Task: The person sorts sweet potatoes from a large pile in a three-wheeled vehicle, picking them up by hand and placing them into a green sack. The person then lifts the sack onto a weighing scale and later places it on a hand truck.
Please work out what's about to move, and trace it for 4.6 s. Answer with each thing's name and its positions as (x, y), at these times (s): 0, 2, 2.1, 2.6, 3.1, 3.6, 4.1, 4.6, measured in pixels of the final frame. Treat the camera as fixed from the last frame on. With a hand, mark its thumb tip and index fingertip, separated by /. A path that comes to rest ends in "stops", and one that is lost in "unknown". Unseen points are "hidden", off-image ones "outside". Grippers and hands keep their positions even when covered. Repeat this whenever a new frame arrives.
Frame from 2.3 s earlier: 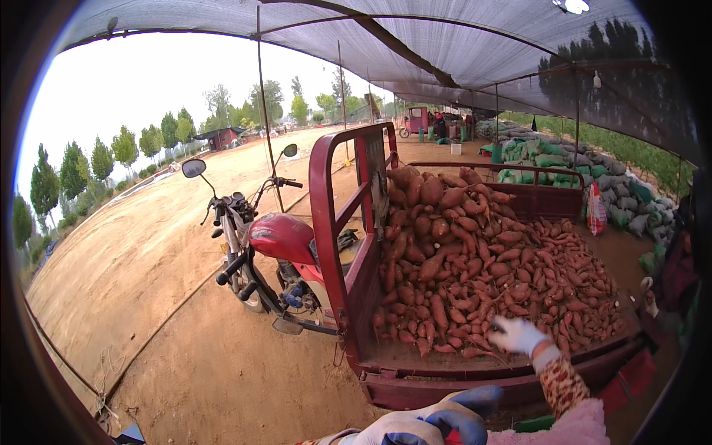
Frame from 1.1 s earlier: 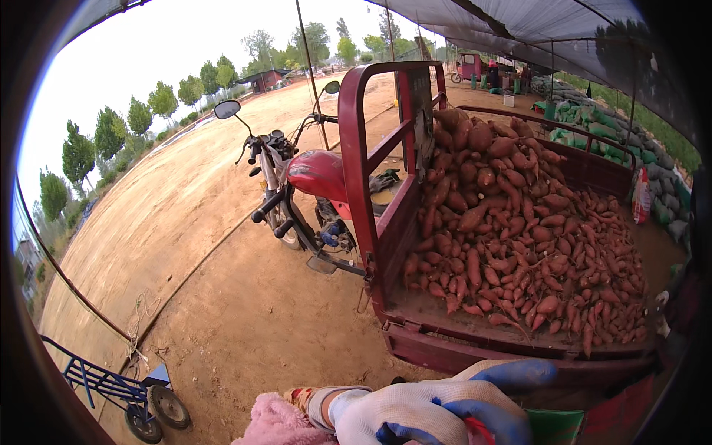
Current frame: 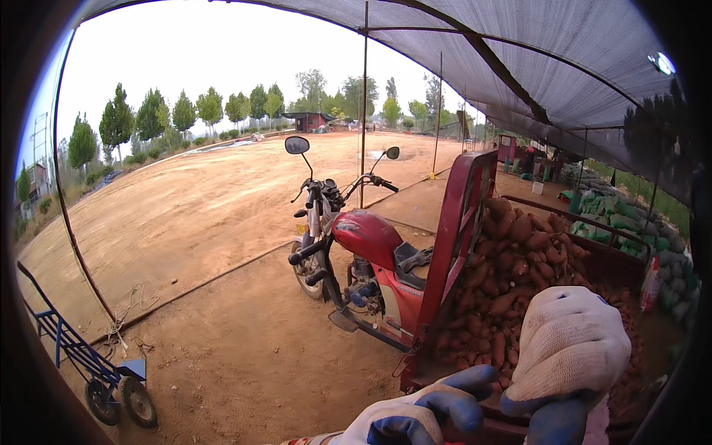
left hand: outside (520, 352)/(535, 366) (545, 355)/(556, 369) (549, 319)/(559, 327) (525, 270)/(542, 282) (536, 277)/(555, 272) (549, 247)/(562, 249) (476, 310)/(476, 317)
right hand: (504, 435)/(508, 393) (502, 424)/(506, 410) outside/(502, 428) (494, 416)/(493, 401) (517, 383)/(518, 372) (533, 357)/(531, 348) (530, 341)/(525, 333) (505, 308)/(501, 294)

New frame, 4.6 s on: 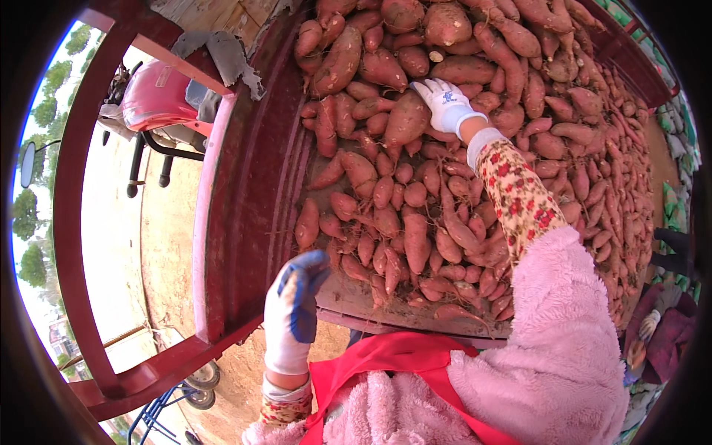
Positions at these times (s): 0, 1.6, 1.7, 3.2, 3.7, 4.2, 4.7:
large tapered sweet potato: (407, 118) (484, 196) (485, 196) hidden (462, 395) (469, 430) hidden
plump sweet potato: (359, 172) (341, 119) (340, 120) (394, 344) (380, 357) (399, 366) (465, 412)
left hand: (292, 271)/(314, 255) (343, 134)/(319, 131) (342, 136)/(317, 129) (369, 332)/(384, 336) (351, 343)/(360, 347) (373, 357)/(374, 353) (406, 405)/(426, 387)
right hand: (430, 114)/(416, 83) (475, 230)/(507, 211) (475, 229)/(507, 211) (475, 336)/(467, 324) (458, 397)/(451, 387) (458, 439)/(455, 420) (456, 407)/(473, 408)

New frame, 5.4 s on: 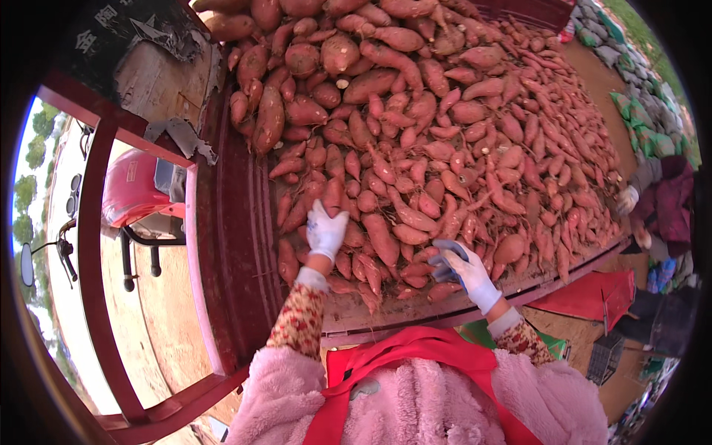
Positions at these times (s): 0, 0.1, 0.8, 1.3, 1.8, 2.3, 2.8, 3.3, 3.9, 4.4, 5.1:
long bent sweet potato: (332, 198) (378, 202) (446, 272) (496, 358) hidden hidden hidden hidden hidden hidden hidden
rounded sweet potato: (314, 187) (314, 187) (336, 211) (482, 341) hidden hidden hidden hidden hidden hidden hidden
oblong brownish sweet potato: (268, 119) (268, 119) (268, 119) (268, 119) (268, 119) (269, 117) (288, 131) (296, 175) (480, 344) (529, 380) hidden
long curved sweet potato: (393, 61) (393, 61) (393, 61) (393, 61) (393, 61) (393, 61) (427, 143) (520, 298) hidden hidden hidden
pointed sweet potato: (398, 38) (398, 38) (398, 38) (398, 38) (398, 38) (398, 38) (398, 38) (398, 38) (398, 38) (398, 38) (415, 128)
left hand: (351, 214)/(323, 197) (377, 221)/(353, 198) (348, 217)/(326, 199) (435, 315)/(441, 295) (333, 213)/(319, 201) (281, 145)/(247, 142) (307, 151)/(266, 150) (279, 169)/(291, 173) (450, 333)/(461, 316) (422, 305)/(429, 301) (388, 113)/(365, 101)
right hand: (449, 251)/(437, 243) (431, 226)/(417, 218) (461, 258)/(426, 248) (517, 342)/(507, 329) (540, 329)/(538, 327) (416, 92)/(435, 76) (448, 167)/(445, 162) (518, 322)/(507, 320) (498, 376)/(497, 360) (537, 375)/(527, 359) (422, 148)/(422, 118)

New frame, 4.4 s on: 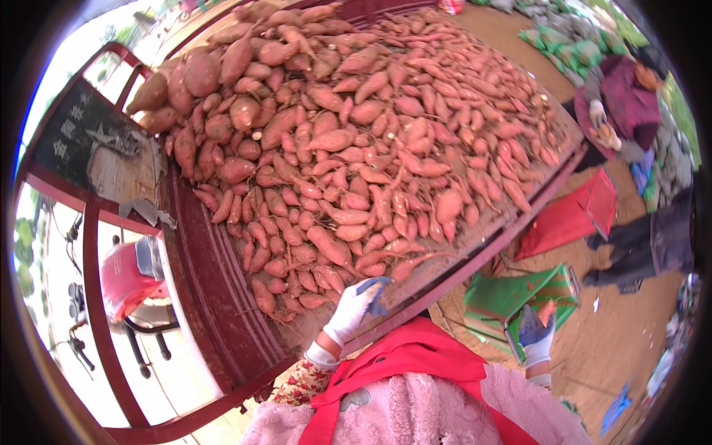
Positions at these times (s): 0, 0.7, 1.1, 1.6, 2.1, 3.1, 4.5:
pointed sweet potato: (330, 140) (338, 162) (406, 133) (416, 168) (462, 223) hidden hidden
thick sweet potato: hidden (267, 173) (267, 173) (270, 177) (286, 196) (546, 320) hidden
orange sweet potato with long root: hidden (307, 146) (307, 146) (307, 146) (307, 146) (307, 146) (333, 228)
left hand: (379, 284)/(388, 281) (301, 144)/(282, 143) (313, 171)/(304, 167) (299, 166)/(278, 161) (271, 195)/(261, 193) (372, 206)/(357, 195) (344, 237)/(319, 235)
right hand: (550, 308)/(532, 300) (339, 160)/(329, 136) (393, 126)/(391, 109) (405, 123)/(386, 138) (461, 178)/(435, 190) (557, 317)/(546, 310) (358, 134)/(327, 120)

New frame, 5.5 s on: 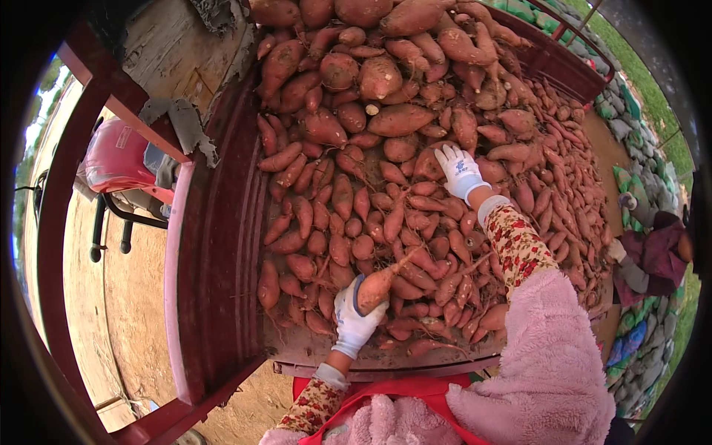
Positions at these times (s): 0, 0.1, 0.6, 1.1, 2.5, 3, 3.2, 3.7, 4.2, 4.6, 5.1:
orange sweet potato with long root: (378, 286) (377, 287) (375, 290) (323, 274) hidden hidden hidden hidden hidden hidden hidden
large red sweet potato: (434, 164) (434, 164) (454, 159) (501, 252) hidden hidden hidden hidden hidden hidden hidden
bulbous sweet potato: (323, 128) (323, 128) (323, 128) (323, 128) (323, 128) (323, 128) (323, 128) (314, 122) (307, 160) (404, 307) (490, 420)
oblong sweet potato: (464, 128) (464, 128) (464, 128) (464, 128) (464, 128) (464, 128) (464, 128) (455, 116) (478, 224) (503, 379) hidden
left hand: (387, 304)/(363, 278) (386, 307)/(359, 279) (384, 308)/(357, 281) (328, 285)/(323, 272) (348, 291)/(343, 276) (315, 184)/(304, 182) (319, 150)/(296, 148) (327, 130)/(281, 140) (278, 192)/(304, 183) (339, 303)/(382, 296) (453, 407)/(471, 381)
right hand: (447, 180)/(439, 152) (439, 168)/(428, 147) (439, 178)/(425, 163) (503, 262)/(517, 238) (462, 379)/(461, 370) (456, 300)/(456, 287) (467, 214)/(476, 197) (451, 138)/(470, 104) (477, 248)/(495, 210) (508, 390)/(510, 369) (484, 433)/(484, 415)

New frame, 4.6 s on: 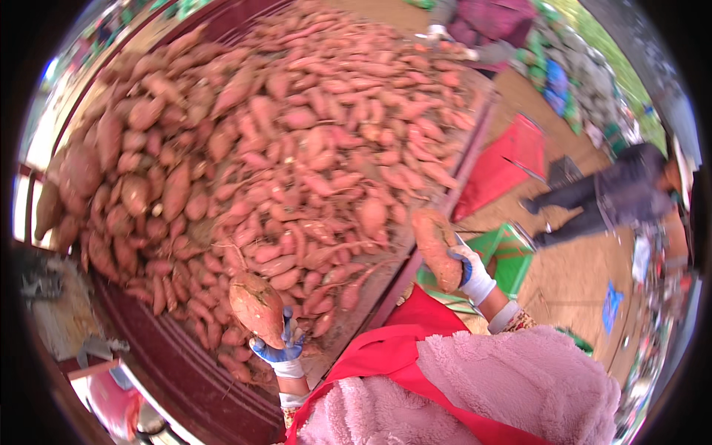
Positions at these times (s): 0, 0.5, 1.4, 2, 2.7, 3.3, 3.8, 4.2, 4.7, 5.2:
bulbous sweet potato: (257, 308) (443, 300) hidden hidden hidden hidden hidden hidden hidden hidden
oval sweet potato: (373, 215) (373, 215) (370, 215) (353, 236) (328, 282) (313, 308) (485, 298) hidden hidden hidden
elongated red sweet potato: (279, 319) (279, 319) (279, 319) (279, 319) (280, 314) (265, 305) (481, 270) hidden hidden hidden
long tapered sweet potato: hidden hidden (263, 117) (263, 117) (263, 117) (263, 117) (263, 117) (263, 117) (261, 116) (280, 136)
left hand: (250, 339)/(274, 304) (408, 317)/(406, 280) (296, 275)/(283, 257) (251, 263)/(240, 250) (286, 322)/(268, 312) (261, 317)/(262, 312) (291, 310)/(271, 295) (253, 213)/(234, 206) (248, 130)/(240, 144) (256, 142)/(251, 144)
right hand: (452, 250)/(439, 232) (488, 291)/(475, 276) (365, 209)/(379, 185) (351, 216)/(343, 217) (290, 276)/(281, 262) (290, 290)/(282, 286) (482, 276)/(477, 271) (469, 230)/(473, 218) (251, 117)/(265, 96) (269, 136)/(261, 131)

